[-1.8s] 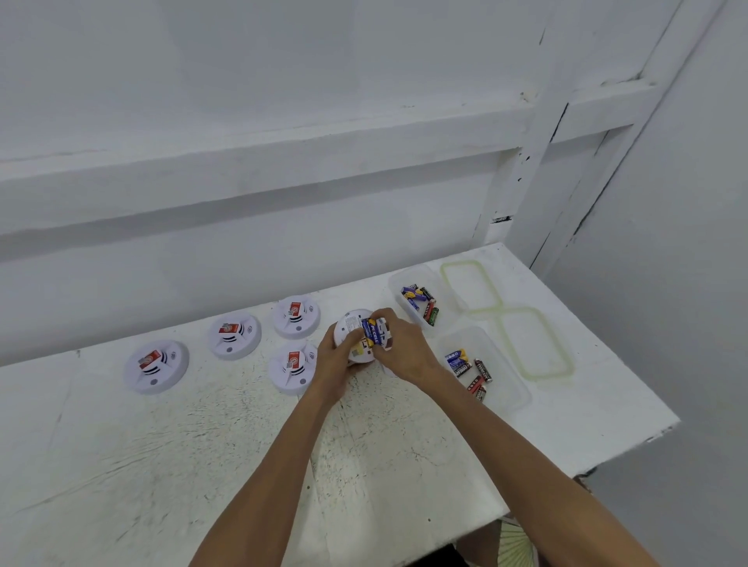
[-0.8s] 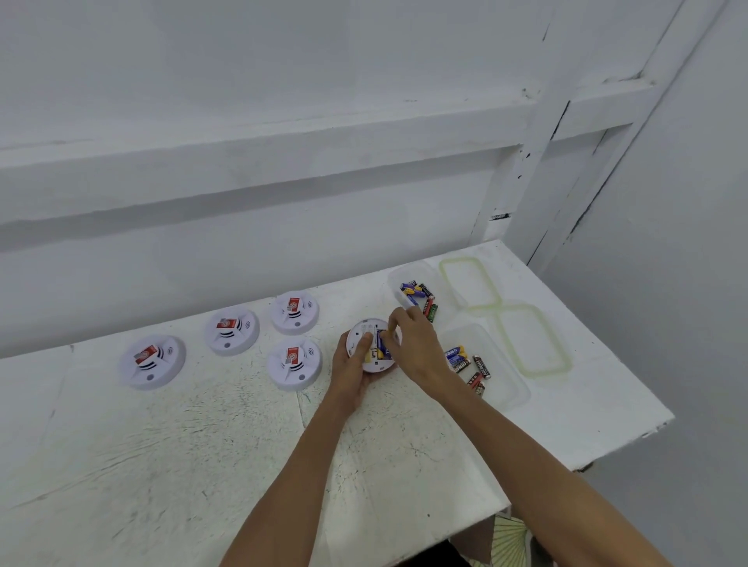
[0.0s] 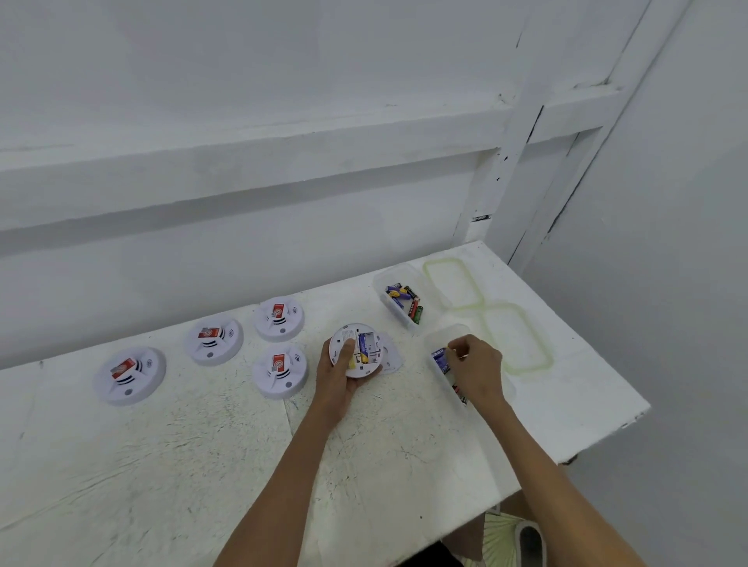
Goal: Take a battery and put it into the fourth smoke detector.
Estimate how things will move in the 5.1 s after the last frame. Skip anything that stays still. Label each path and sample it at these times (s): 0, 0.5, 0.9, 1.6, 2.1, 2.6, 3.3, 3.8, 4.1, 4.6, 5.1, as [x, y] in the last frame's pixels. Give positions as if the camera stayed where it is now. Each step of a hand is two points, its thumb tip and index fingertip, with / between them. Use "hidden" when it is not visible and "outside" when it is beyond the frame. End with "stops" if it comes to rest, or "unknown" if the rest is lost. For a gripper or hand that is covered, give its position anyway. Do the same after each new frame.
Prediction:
blue and yellow AA battery: [362, 347] [364, 348] [364, 347] [363, 343] [363, 341] [367, 339] [451, 352] hidden hidden hidden hidden
blue and yellow AA battery: hidden hidden hidden hidden hidden hidden hidden hidden hidden [399, 290] [410, 268]
left hand: [352, 345]/[351, 336] [353, 346]/[353, 337] [352, 344]/[353, 335] [351, 344]/[354, 334] [349, 342]/[352, 334] [351, 345]/[356, 336] [353, 345]/[352, 337] [352, 345]/[351, 337] [349, 352]/[350, 339] [347, 342]/[344, 327] [349, 343]/[333, 323]
right hand: [453, 352]/[451, 351] [440, 343]/[438, 342] [367, 358]/[367, 336] [370, 364]/[356, 343] [370, 362]/[363, 352] [374, 332]/[372, 331] [457, 346]/[463, 356] [451, 333]/[456, 339] [431, 305]/[426, 305] [408, 299]/[404, 289] [405, 276]/[407, 270]

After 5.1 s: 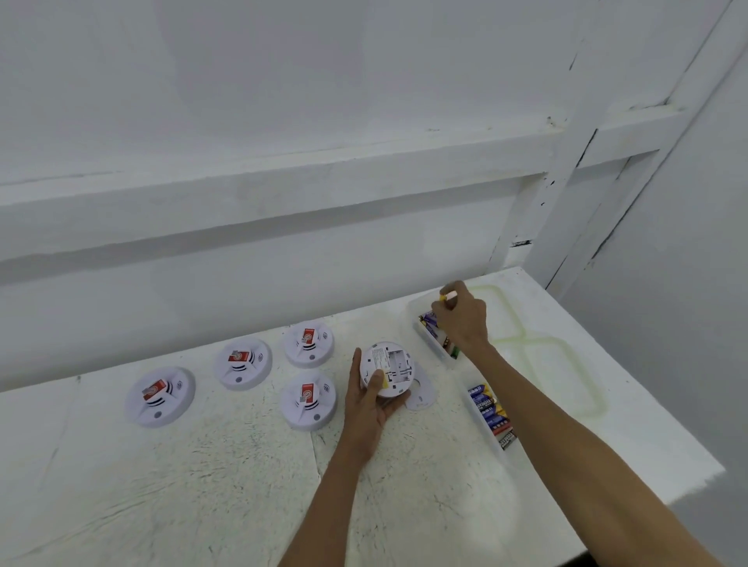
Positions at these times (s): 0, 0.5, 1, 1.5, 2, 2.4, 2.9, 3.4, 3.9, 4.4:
blue and yellow AA battery: [448, 297] [391, 345] [400, 368] stops
right hand: [442, 305]/[443, 299] [391, 354]/[387, 340] [392, 363]/[395, 358] [395, 377]/[395, 357] [388, 399]/[394, 359] [409, 351]/[409, 347] [435, 326]/[436, 321] [443, 331]/[437, 326] [444, 330]/[450, 329] [425, 322]/[429, 311]

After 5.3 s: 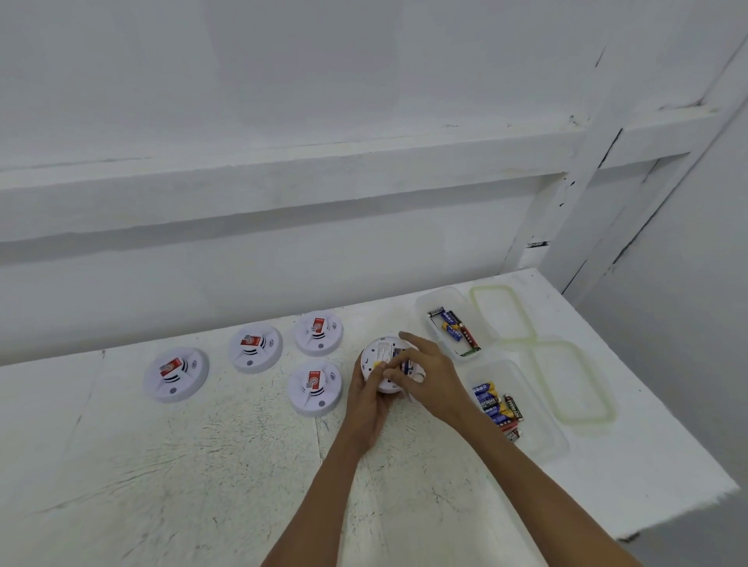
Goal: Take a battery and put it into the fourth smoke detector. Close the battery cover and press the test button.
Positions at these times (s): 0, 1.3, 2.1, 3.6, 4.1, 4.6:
white round battery cover: hidden [419, 378] [426, 378] [409, 363] [405, 365] [400, 368]
blue and yellow AA battery: [407, 365] [395, 367] [385, 388] [388, 385] [390, 388] hidden
blue and yellow AA battery: [396, 361] [388, 364] [382, 380] [390, 376] hidden hidden
left hand: [380, 363]/[380, 349] [389, 372]/[375, 358] [374, 369]/[381, 360] [375, 366]/[388, 358] [375, 375]/[386, 361] [376, 377]/[390, 359]
right hand: [389, 374]/[389, 365] [403, 387]/[413, 365] [414, 383]/[429, 363] [402, 376]/[420, 338] [396, 375]/[417, 340] [391, 376]/[411, 341]

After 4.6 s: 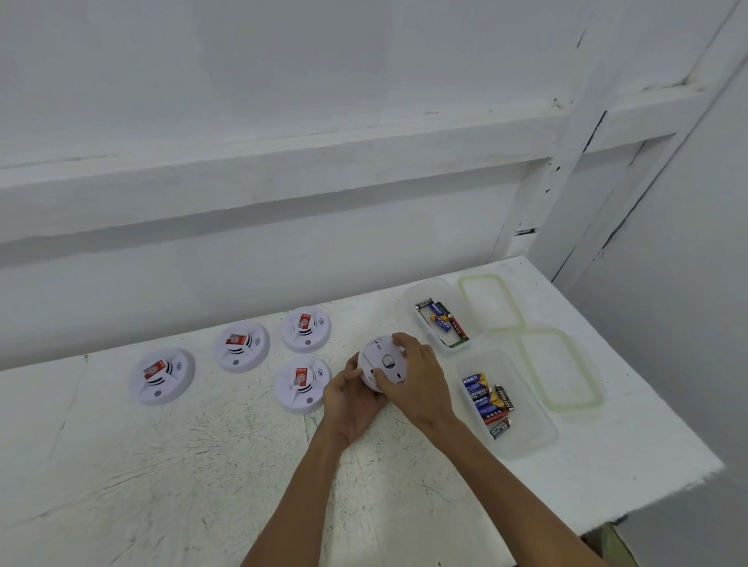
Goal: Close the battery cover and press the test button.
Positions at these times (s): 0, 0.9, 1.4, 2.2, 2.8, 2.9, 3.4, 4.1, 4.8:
left hand: [363, 372]/[377, 353] [376, 355]/[374, 352] [371, 363]/[367, 343] [375, 366]/[370, 348] [384, 373]/[374, 350] [380, 372]/[373, 350] [359, 361]/[370, 349] [389, 375]/[385, 356] [389, 376]/[390, 366]
right hand: [377, 370]/[397, 334] [403, 354]/[392, 368] [400, 359]/[393, 365] [408, 357]/[390, 354] [401, 353]/[418, 340] [392, 360]/[412, 337] [396, 379]/[393, 347] [409, 351]/[408, 340] [412, 344]/[418, 337]

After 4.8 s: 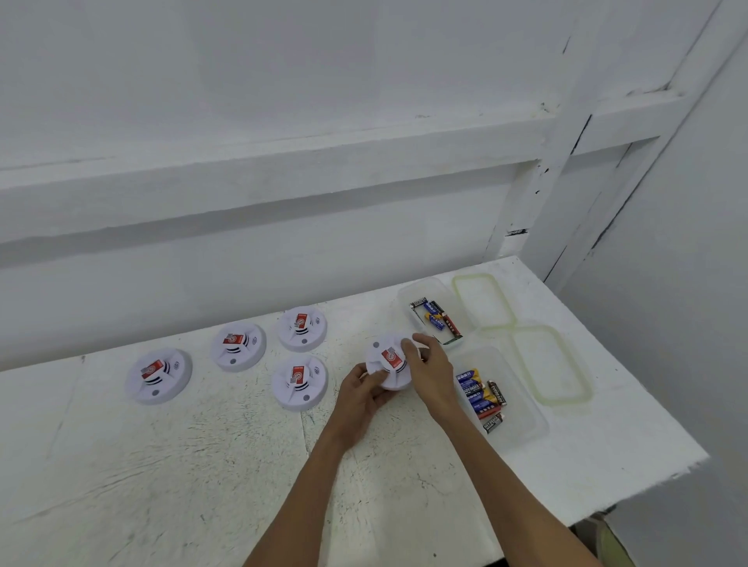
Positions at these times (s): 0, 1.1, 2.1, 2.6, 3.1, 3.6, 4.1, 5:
left hand: [384, 373]/[385, 363] [380, 374]/[367, 351] [393, 386]/[375, 349] [393, 383]/[375, 347] [394, 384]/[374, 347] [373, 370]/[374, 351] stops
right hand: [406, 341]/[413, 334] [406, 351]/[406, 337] [406, 361]/[404, 346] stops

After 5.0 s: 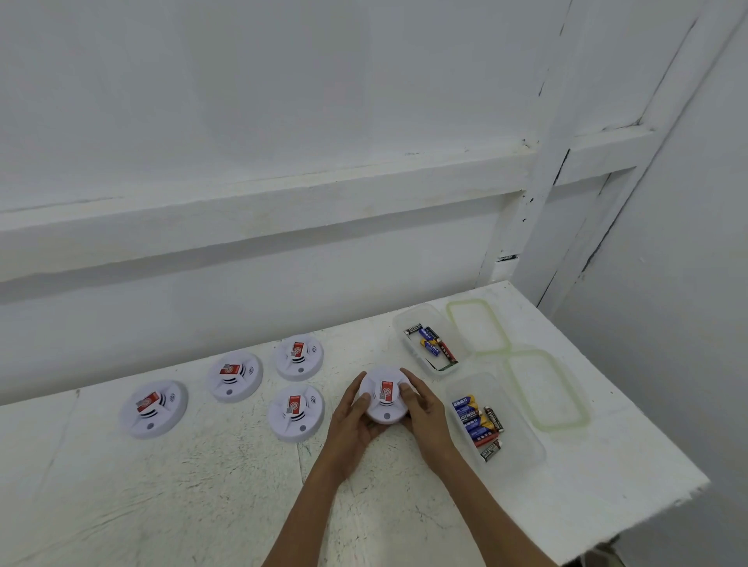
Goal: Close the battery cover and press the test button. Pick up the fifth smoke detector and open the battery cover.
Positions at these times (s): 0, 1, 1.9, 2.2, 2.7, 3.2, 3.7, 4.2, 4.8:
white round smoke detector: [386, 395] [386, 395] [380, 390] [346, 367] [212, 421] [189, 453] stops
white round smoke detector: [296, 410] [296, 410] [296, 410] [296, 410] [296, 410] [296, 410] [296, 410] [292, 414] [320, 397]
left hand: [368, 397]/[368, 378] [367, 397]/[368, 379] [365, 393]/[365, 376] [328, 369]/[329, 349] [190, 424]/[188, 411] [163, 463]/[165, 445] [164, 460]/[158, 444] [271, 428]/[264, 403] [285, 399]/[297, 383]
right hand: [403, 388]/[400, 373] [403, 388]/[400, 373] [396, 379]/[394, 366] [362, 354]/[361, 342] [229, 401]/[224, 415] [217, 442]/[213, 452] [227, 431]/[221, 419] [275, 445]/[302, 386] [316, 415]/[336, 383]

